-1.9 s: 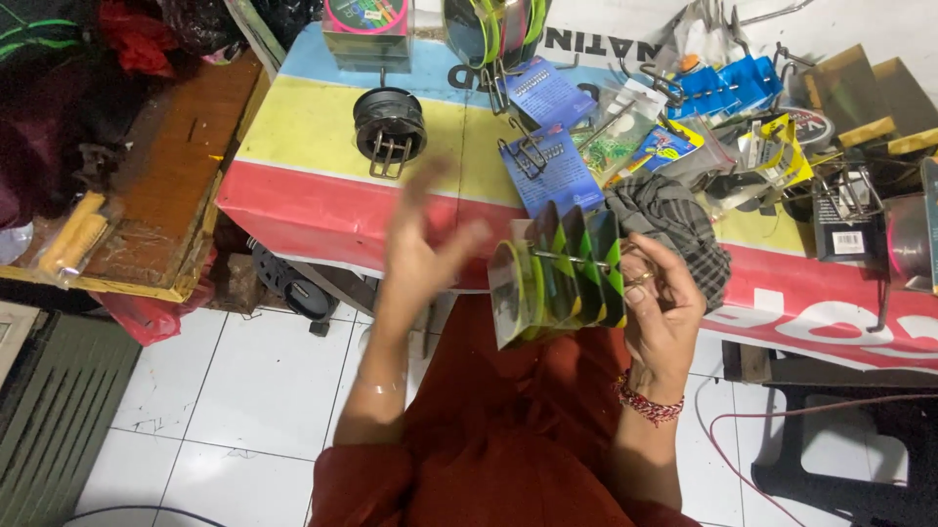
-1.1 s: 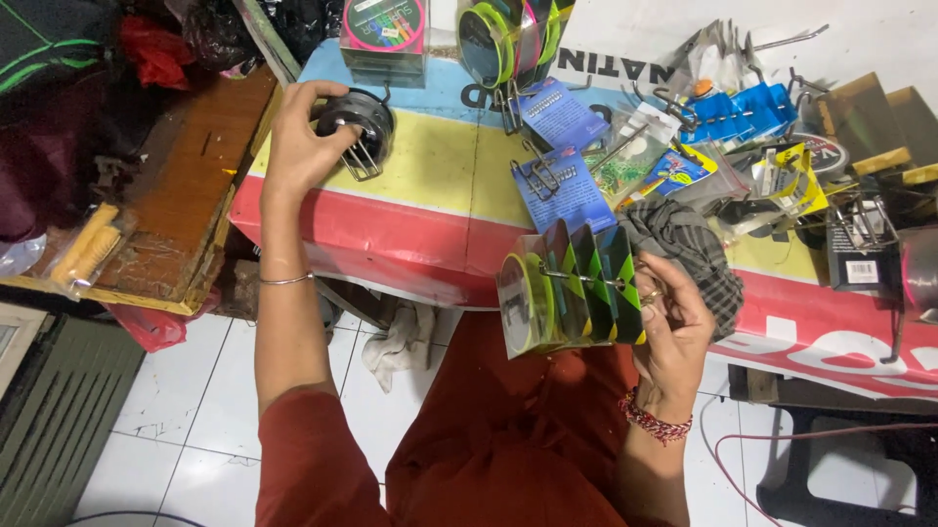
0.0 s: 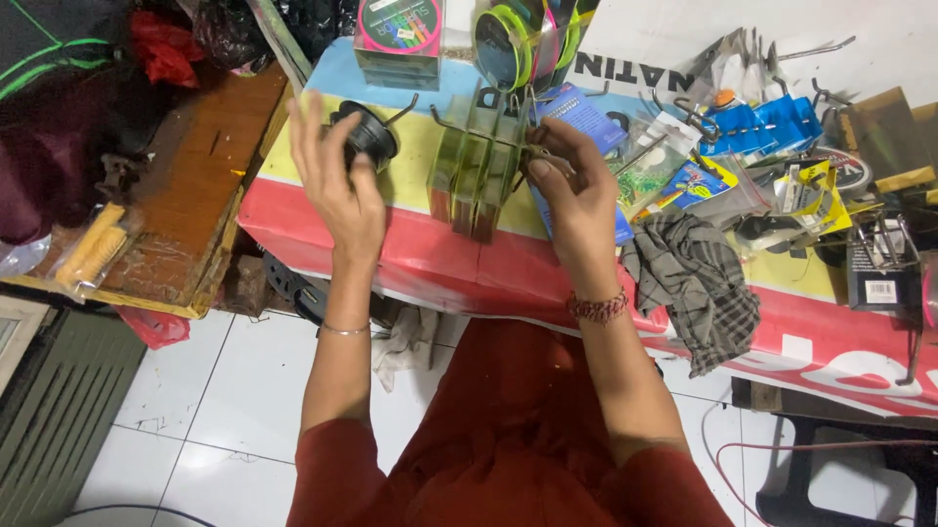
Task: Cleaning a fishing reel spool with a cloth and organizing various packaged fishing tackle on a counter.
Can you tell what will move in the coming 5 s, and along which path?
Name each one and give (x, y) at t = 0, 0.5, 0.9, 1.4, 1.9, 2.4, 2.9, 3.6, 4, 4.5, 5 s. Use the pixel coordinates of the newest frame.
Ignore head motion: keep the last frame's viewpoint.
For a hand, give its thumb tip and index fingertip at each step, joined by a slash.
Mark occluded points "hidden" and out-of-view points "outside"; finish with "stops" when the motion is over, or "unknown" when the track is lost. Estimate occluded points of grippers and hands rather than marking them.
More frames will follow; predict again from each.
bunch of boxed neon green line spools: (478, 168) (479, 168) (471, 154) (464, 127) (456, 122) stops
blue tackle cards on a metal hook: (610, 214) (610, 214) (610, 214) (610, 214) (595, 209) (611, 208) (593, 193) (572, 186) (569, 190) (548, 191) (548, 191)
grey checked cloth: (696, 287) (696, 287) (696, 287) (696, 287) (696, 287) (696, 287) (696, 287) (696, 287) (679, 273) (766, 286) (745, 291)
left hand: (356, 151)/(357, 116) (452, 148)/(467, 130) (447, 106)/(454, 96) (454, 48)/(454, 44) (460, 60)/(450, 61) (605, 229)/(586, 149) (592, 241)/(596, 190) (598, 237)/(585, 185) (598, 233)/(584, 189) (663, 217)/(674, 180) (653, 166)/(658, 138)
right hand: (537, 162)/(543, 122) (528, 128)/(515, 102) (525, 156)/(534, 114) (596, 238)/(594, 230) (592, 252)/(595, 240) (595, 253)/(605, 232) (627, 262)/(626, 234) (686, 299)/(680, 281) (644, 291)/(672, 261) (774, 311)/(803, 297) (730, 299)/(759, 294)

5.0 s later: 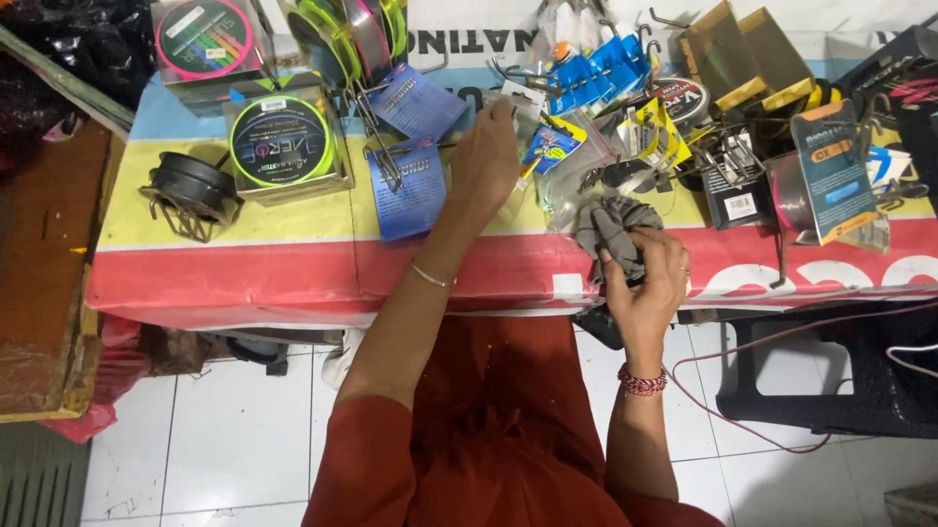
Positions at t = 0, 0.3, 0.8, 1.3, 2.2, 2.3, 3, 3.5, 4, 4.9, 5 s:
grey checked cloth: (616, 239) (615, 245) (616, 244) (640, 239) (541, 183) (519, 218) (582, 182) (608, 166) (599, 163) (546, 216) (567, 222)
clear bead packets on a metal hook: (517, 117) (519, 119) (522, 119) (525, 126) (533, 131) (525, 131) (540, 160) (546, 165) (546, 164) (539, 148) (536, 149)
left hand: (511, 135)/(509, 106) (525, 111)/(518, 83) (524, 106)/(533, 71) (515, 117)/(534, 83) (537, 117)/(555, 91) (514, 103)/(530, 79) (529, 114)/(547, 92) (529, 115)/(552, 93) (529, 117)/(553, 101) (531, 115)/(550, 93) (524, 111)/(545, 86)
right hand: (604, 250)/(626, 239) (612, 257)/(627, 246) (618, 257)/(630, 247) (664, 235)/(685, 205) (546, 197)/(538, 150) (527, 242)/(512, 201) (591, 208)/(576, 168) (610, 191)/(603, 140) (609, 190)/(601, 141) (566, 230)/(541, 193) (594, 252)/(568, 205)

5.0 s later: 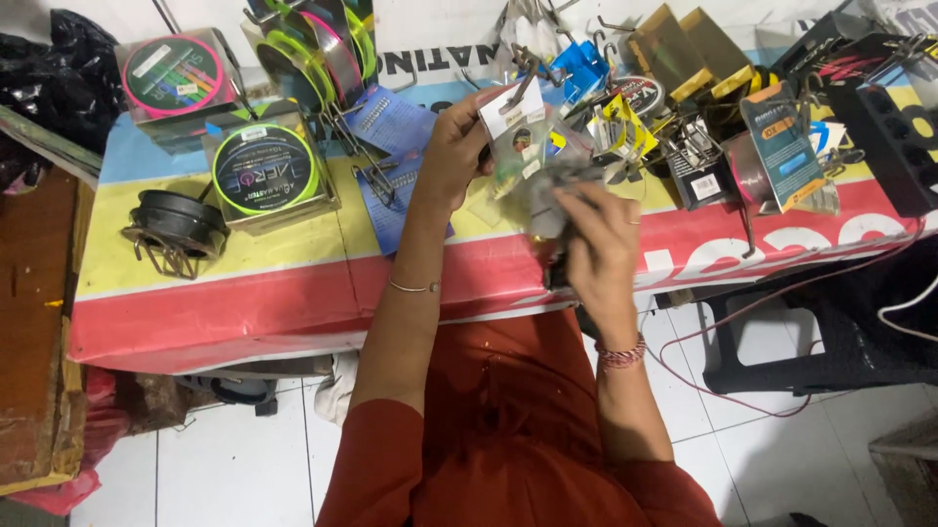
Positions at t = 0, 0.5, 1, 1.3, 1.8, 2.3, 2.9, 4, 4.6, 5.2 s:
grey checked cloth: (554, 212) (502, 202) (516, 185) (506, 179) (554, 161) (581, 177) (593, 170) (591, 176) (640, 202) (591, 176)
clear bead packets on a metal hook: (517, 146) (516, 146) (515, 131) (520, 133) (512, 155) (528, 181) (516, 209) (518, 225) (535, 216) (546, 203)
left hand: (503, 112)/(518, 88) (506, 112)/(525, 97) (505, 118)/(522, 101) (508, 118)/(526, 97) (516, 126)/(539, 109) (522, 138)/(546, 121) (534, 179)/(554, 146) (536, 190)/(555, 176) (528, 180)/(541, 173) (521, 197)/(531, 190)
right hand: (585, 237)/(555, 195) (524, 218)/(489, 192) (540, 211)/(509, 178) (528, 204)/(494, 168) (573, 190)/(555, 145) (591, 207)/(575, 165) (615, 178)/(592, 141) (624, 188)/(599, 149) (667, 205)/(660, 168) (596, 202)/(577, 176)

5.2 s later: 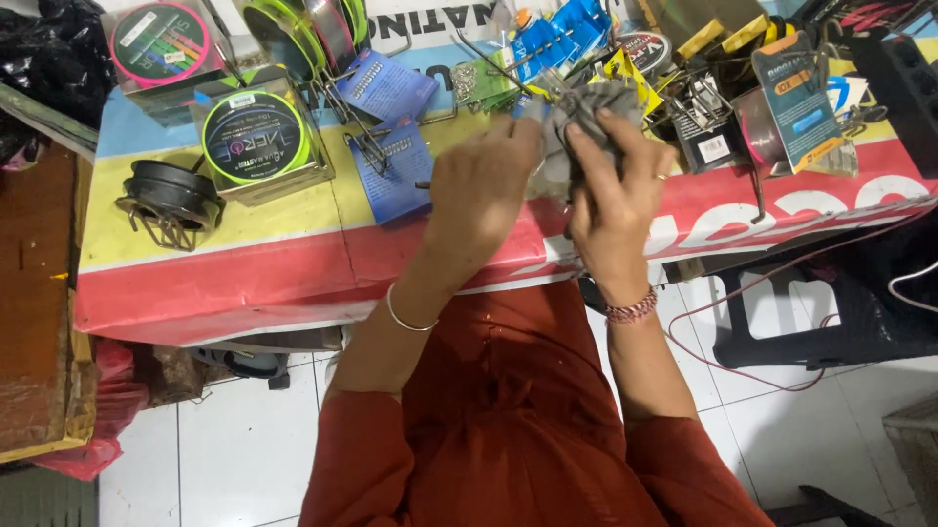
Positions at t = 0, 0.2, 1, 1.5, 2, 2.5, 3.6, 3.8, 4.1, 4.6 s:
grey checked cloth: (583, 132) (576, 161) (599, 175) (607, 182) (601, 185) (612, 213) (597, 212) (596, 217) (613, 215) (622, 255)
clear bead packets on a metal hook: (539, 164) (528, 166) (540, 159) (536, 160) (529, 162) (530, 181) (556, 224) (556, 227) (556, 219) (541, 191)
left hand: (514, 159)/(524, 151) (492, 152)/(500, 142) (516, 156)/(514, 154) (510, 162)/(510, 153) (503, 166)/(505, 158) (519, 193)/(520, 184) (551, 220)/(554, 208) (557, 221)/(562, 209) (540, 220)/(548, 215) (511, 193)/(518, 193)
right hand: (590, 160)/(568, 131) (582, 188)/(561, 168) (588, 173)/(616, 139) (592, 176)/(628, 146) (591, 177)/(628, 152) (617, 200)/(641, 172) (619, 195)/(623, 162) (618, 194)/(608, 178) (659, 195)/(651, 174) (670, 226)/(654, 207)

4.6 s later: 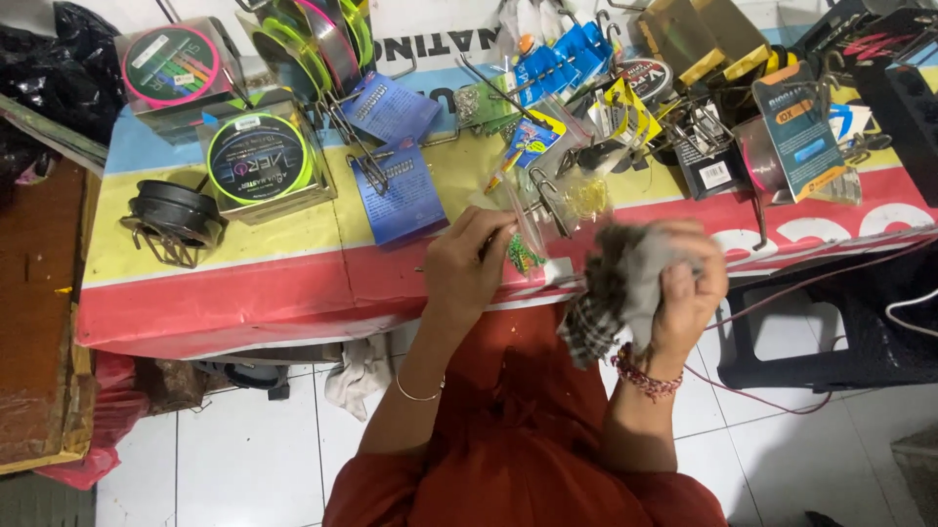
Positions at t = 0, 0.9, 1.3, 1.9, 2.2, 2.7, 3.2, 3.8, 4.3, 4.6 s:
grey checked cloth: (623, 285) (594, 272) (559, 248) (571, 250) (597, 250) (612, 251) (609, 252) (608, 252) (603, 253) (565, 274)
clear bead packets on a metal hook: (542, 220) (519, 206) (511, 203) (488, 226) (488, 208) (497, 211) (494, 212) (495, 210) (504, 219) (504, 227)
left hand: (512, 221)/(519, 221) (492, 216)/(499, 214) (504, 220)/(512, 214) (463, 229)/(466, 227) (441, 217)/(448, 208) (443, 220)/(445, 208) (444, 219)/(448, 216) (452, 224)/(453, 227) (463, 236)/(467, 226) (478, 236)/(490, 243)
right hand: (671, 259)/(656, 237) (619, 259)/(630, 235) (557, 235)/(568, 216) (581, 225)/(586, 205) (639, 222)/(640, 203) (658, 225)/(669, 193) (654, 231)/(661, 202) (647, 229)/(658, 196) (644, 224)/(644, 201) (573, 256)/(575, 238)

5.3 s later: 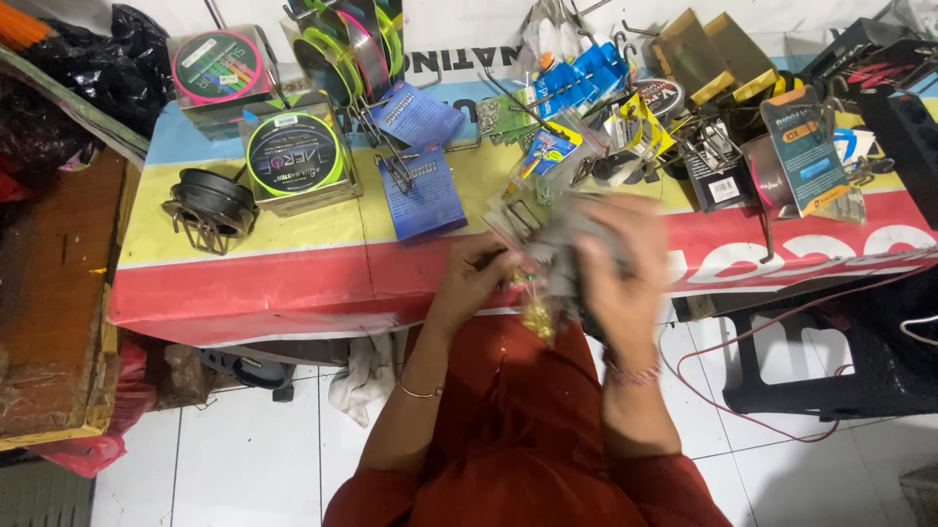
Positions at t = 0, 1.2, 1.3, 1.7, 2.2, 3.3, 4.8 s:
grey checked cloth: (575, 246) (601, 251) (581, 255) (591, 253) (573, 262) (556, 263) (569, 261)
clear bead packets on a metal hook: (528, 256) (537, 259) (535, 265) (530, 263) (518, 265) (521, 263) (535, 278)
left hand: (522, 250)/(518, 264) (516, 249)/(523, 264) (521, 252)/(528, 267) (517, 248)/(529, 260) (508, 241)/(521, 244) (518, 257)/(524, 260) (531, 267)/(535, 259)
right hand: (580, 235)/(586, 207) (611, 221)/(611, 206) (580, 236)/(579, 215) (596, 232)/(594, 213) (564, 249)/(564, 225) (546, 267)/(560, 231) (565, 265)/(565, 231)

